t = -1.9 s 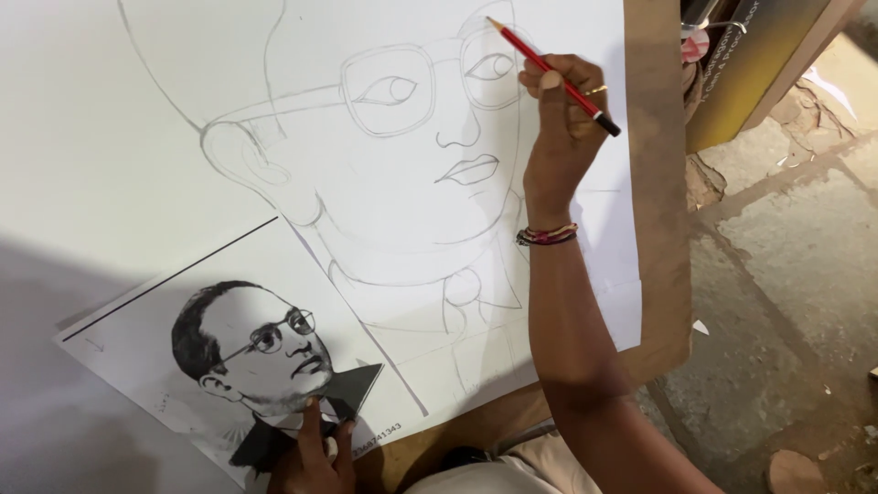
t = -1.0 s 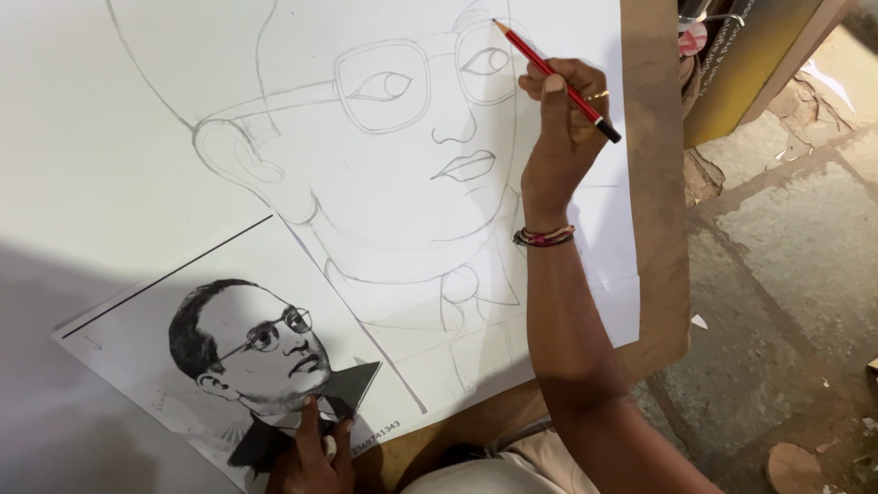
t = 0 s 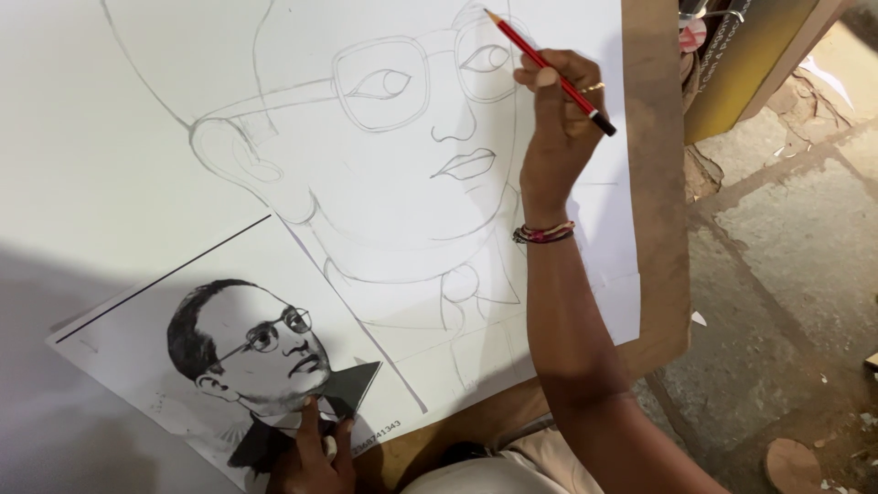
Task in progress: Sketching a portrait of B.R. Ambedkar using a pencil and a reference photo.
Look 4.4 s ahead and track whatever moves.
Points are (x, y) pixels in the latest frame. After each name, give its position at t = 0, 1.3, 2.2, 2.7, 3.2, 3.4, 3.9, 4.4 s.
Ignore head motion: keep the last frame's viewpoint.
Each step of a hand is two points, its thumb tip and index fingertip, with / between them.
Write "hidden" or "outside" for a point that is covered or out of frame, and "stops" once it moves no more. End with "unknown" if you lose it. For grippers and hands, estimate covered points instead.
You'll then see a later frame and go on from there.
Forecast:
red pencil with black end: (549, 71) (570, 67) (566, 59) stops
right hand: (546, 72)/(546, 59) (577, 67)/(570, 57) (565, 58)/(561, 46) stops

